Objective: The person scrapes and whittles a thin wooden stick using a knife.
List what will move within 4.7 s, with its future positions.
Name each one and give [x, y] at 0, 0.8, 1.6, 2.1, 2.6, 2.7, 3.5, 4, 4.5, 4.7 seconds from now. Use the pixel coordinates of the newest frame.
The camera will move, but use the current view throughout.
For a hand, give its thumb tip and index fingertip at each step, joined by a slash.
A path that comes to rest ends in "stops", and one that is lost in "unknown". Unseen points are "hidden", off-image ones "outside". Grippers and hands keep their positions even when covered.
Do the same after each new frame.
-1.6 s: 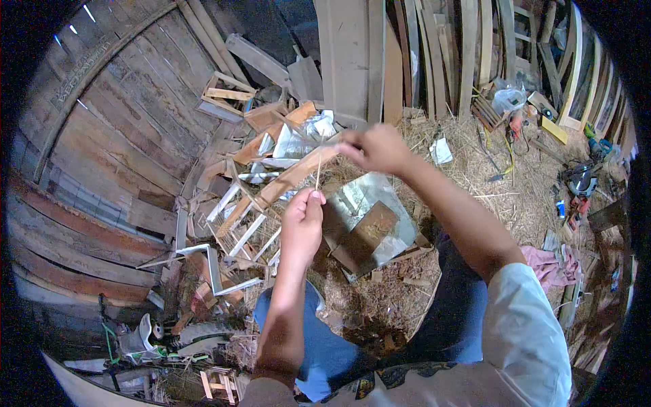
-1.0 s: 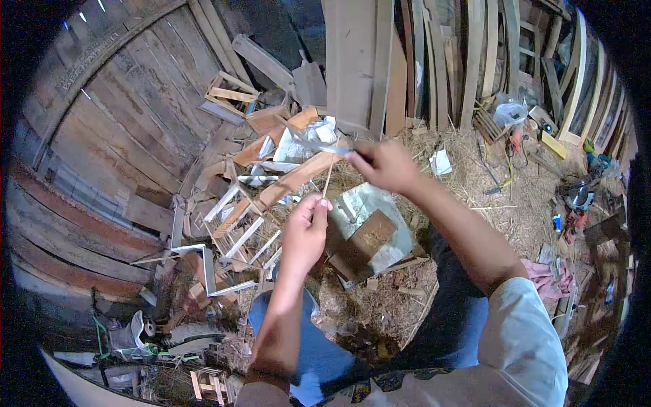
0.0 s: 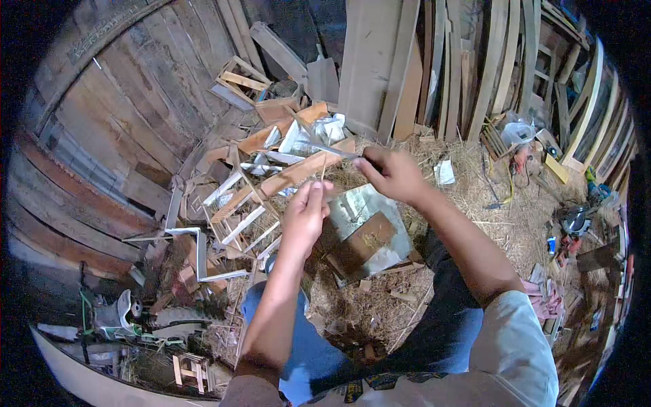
thin wooden stick: [322, 176] [330, 177] [326, 182] [321, 179] [325, 180] [325, 181] [333, 171] [298, 180] [281, 189] [295, 191]
knife with dark handle: [341, 154] [327, 168] [324, 172] [358, 124] [367, 120] [386, 116] [333, 158] [416, 116] [344, 167] [318, 182]
left hand: [322, 185]/[330, 192] [329, 188]/[333, 203] [325, 196]/[330, 205] [319, 194]/[323, 204] [326, 199]/[327, 207] [322, 195]/[325, 201] [332, 187]/[333, 194] [296, 196]/[301, 204] [282, 199]/[295, 207] [294, 204]/[308, 214]
right hand: [358, 165]/[367, 168] [346, 179]/[360, 173] [343, 182]/[360, 181] [373, 138]/[384, 140] [378, 129]/[388, 135] [388, 124]/[397, 134] [349, 166]/[369, 163] [417, 125]/[422, 131] [351, 177]/[358, 183] [335, 192]/[343, 183]

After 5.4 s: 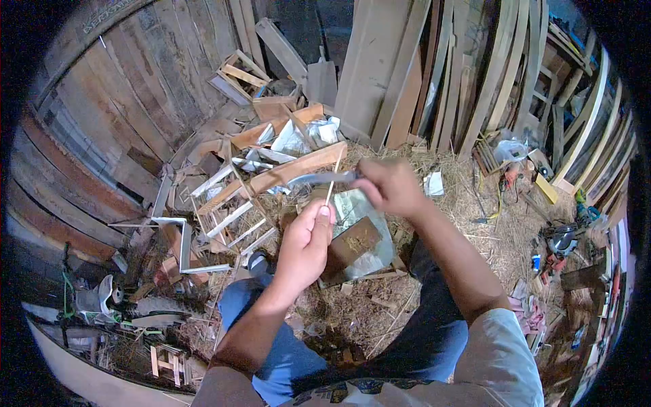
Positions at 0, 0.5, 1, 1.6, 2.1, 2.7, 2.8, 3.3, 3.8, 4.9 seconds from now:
thin wooden stick: [330, 193] [337, 193] [334, 193] [337, 197] [266, 168] [279, 171] [282, 170] [305, 175] [341, 156] [338, 157]
knife with dark handle: [336, 177] [380, 119] [361, 133] [372, 119] [347, 144] [340, 166] [343, 164] [372, 158] [380, 140] [328, 170]
left hand: [328, 206]/[333, 223] [334, 211]/[338, 226] [331, 211]/[337, 224] [329, 215]/[337, 231] [264, 169]/[269, 165] [279, 170]/[280, 170] [284, 173]/[285, 171] [298, 177]/[298, 172] [289, 181]/[292, 177] [319, 195]/[325, 205]
right hand: [353, 186]/[365, 178] [388, 136]/[398, 142] [365, 154]/[378, 155] [387, 133]/[397, 142] [358, 161]/[359, 189] [332, 182]/[325, 201] [333, 182]/[325, 198] [351, 174]/[353, 175] [365, 153]/[362, 161] [338, 180]/[348, 183]

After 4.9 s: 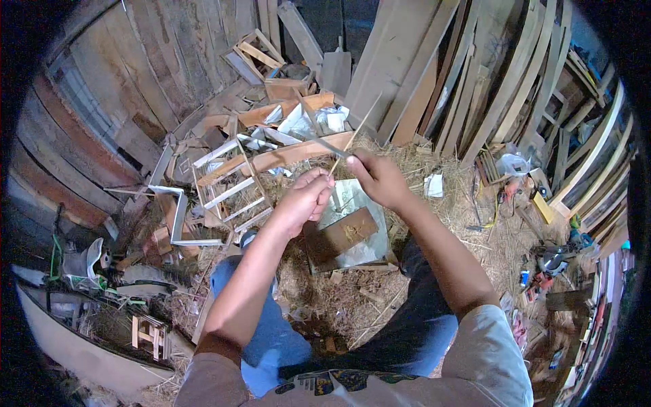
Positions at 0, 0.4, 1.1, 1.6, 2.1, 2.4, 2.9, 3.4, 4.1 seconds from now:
thin wooden stick: [352, 139] [345, 136] [342, 135] [342, 150] [336, 137] [342, 143] [343, 138] [346, 140] [337, 152]
knife with dark handle: [339, 152] [322, 168] [329, 165] [340, 163] [328, 167] [384, 109] [329, 172] [332, 162] [322, 173]
left hand: [328, 174]/[332, 184] [323, 173]/[331, 184] [320, 174]/[325, 187] [322, 184]/[324, 197] [329, 178]/[331, 190] [332, 185]/[331, 198] [325, 184]/[328, 196] [331, 185]/[334, 200] [325, 190]/[326, 202]
right hand: [348, 162]/[357, 168] [340, 180]/[349, 179] [348, 172]/[361, 168] [360, 174]/[372, 171] [349, 178]/[357, 172] [397, 128]/[400, 135] [346, 183]/[358, 181] [349, 171]/[362, 167] [341, 182]/[359, 181]

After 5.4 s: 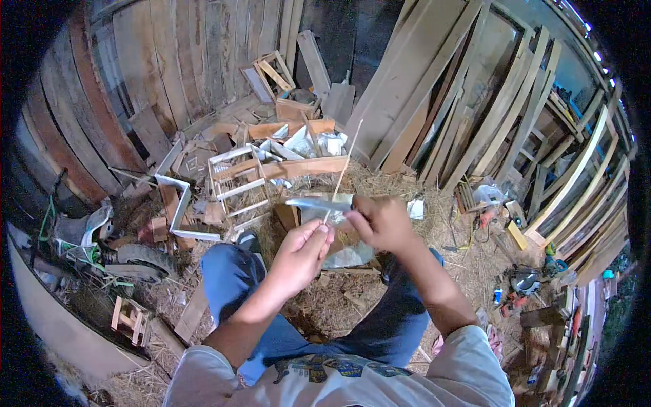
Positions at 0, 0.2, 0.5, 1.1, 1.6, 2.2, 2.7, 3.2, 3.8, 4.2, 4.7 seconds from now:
thin wooden stick: [343, 175] [346, 198] [338, 225] [288, 282] [284, 250] [319, 256] [294, 268] [300, 269] [323, 249] [350, 263] [347, 267]
knife with dark handle: [330, 206] [328, 230] [335, 233] [304, 254] [280, 274] [299, 288] [310, 261] [299, 277] [327, 242] [325, 290] [373, 237]
left hand: [327, 226]/[333, 242] [323, 246]/[327, 263] [320, 271]/[322, 290] [280, 329]/[279, 342] [271, 300]/[274, 316] [292, 310]/[295, 328] [271, 320]/[276, 340] [285, 314]/[291, 325] [295, 310]/[302, 313] [319, 322]/[322, 325] [323, 315]/[330, 324]
right hand: [345, 217]/[358, 214] [344, 239]/[361, 233] [348, 252]/[365, 249] [314, 260]/[330, 260] [298, 280]/[316, 277] [323, 296]/[340, 286] [331, 272]/[346, 266] [321, 287]/[337, 280] [346, 264]/[366, 261] [354, 298]/[378, 294] [390, 259]/[400, 263]

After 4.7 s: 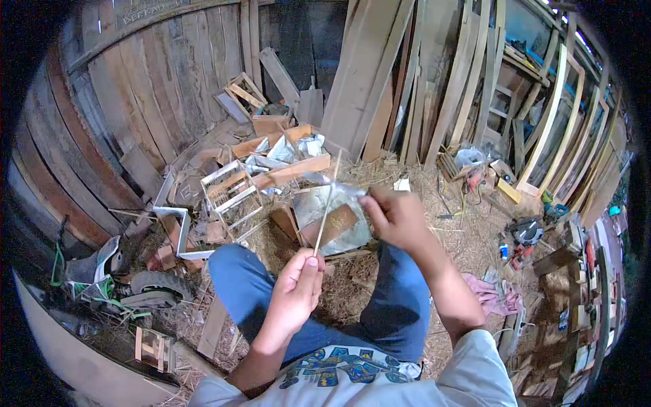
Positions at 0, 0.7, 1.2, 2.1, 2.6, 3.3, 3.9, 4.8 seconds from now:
thin wooden stick: [325, 212] [323, 200] [311, 196] [300, 203] [305, 204] [304, 173] [301, 172] [303, 189]
knife with dark handle: [344, 187] [315, 226] [300, 224] [304, 207] [290, 231] [320, 151] [294, 204] [297, 202]
left hand: [315, 258]/[324, 268] [312, 250]/[322, 261] [300, 242]/[309, 256] [294, 246]/[301, 259] [293, 249]/[299, 259] [292, 204]/[300, 209] [296, 209]/[305, 219] [299, 227]/[305, 237]
right hand: [363, 201]/[374, 206] [339, 234]/[358, 231] [322, 229]/[345, 220] [323, 213]/[344, 208] [313, 235]/[337, 227] [346, 165]/[365, 173] [317, 209]/[338, 202] [315, 207]/[335, 203]

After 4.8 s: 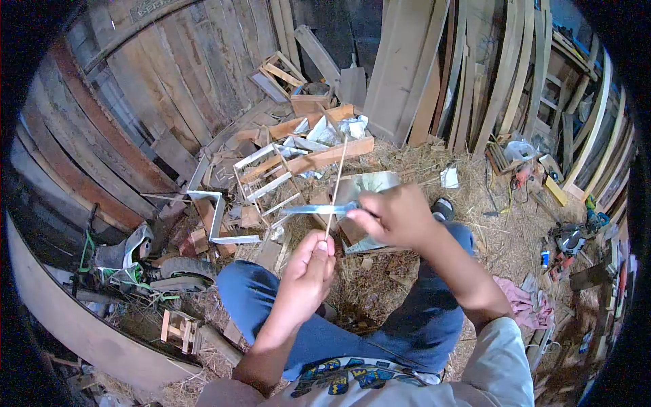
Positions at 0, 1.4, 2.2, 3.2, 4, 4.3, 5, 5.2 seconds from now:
thin wooden stick: [335, 196] [329, 226] [331, 159] [327, 156] [327, 163] [323, 162] stops
knife with dark handle: [329, 210] [342, 184] [328, 175] [321, 167] [322, 168] [326, 169] [323, 176] [324, 174]
left hand: [327, 244]/[334, 256] [321, 269]/[326, 280] [325, 180]/[330, 188] [320, 177]/[318, 179] [319, 183]/[318, 183] [315, 186]/[314, 186] [318, 181]/[324, 188] [319, 185]/[326, 192]
right hand: [350, 218]/[374, 212] [358, 200]/[377, 202] [343, 181]/[352, 181] [332, 169]/[347, 173] [336, 166]/[353, 173] [340, 166]/[355, 173] [336, 179]/[346, 181] [340, 179]/[346, 179]

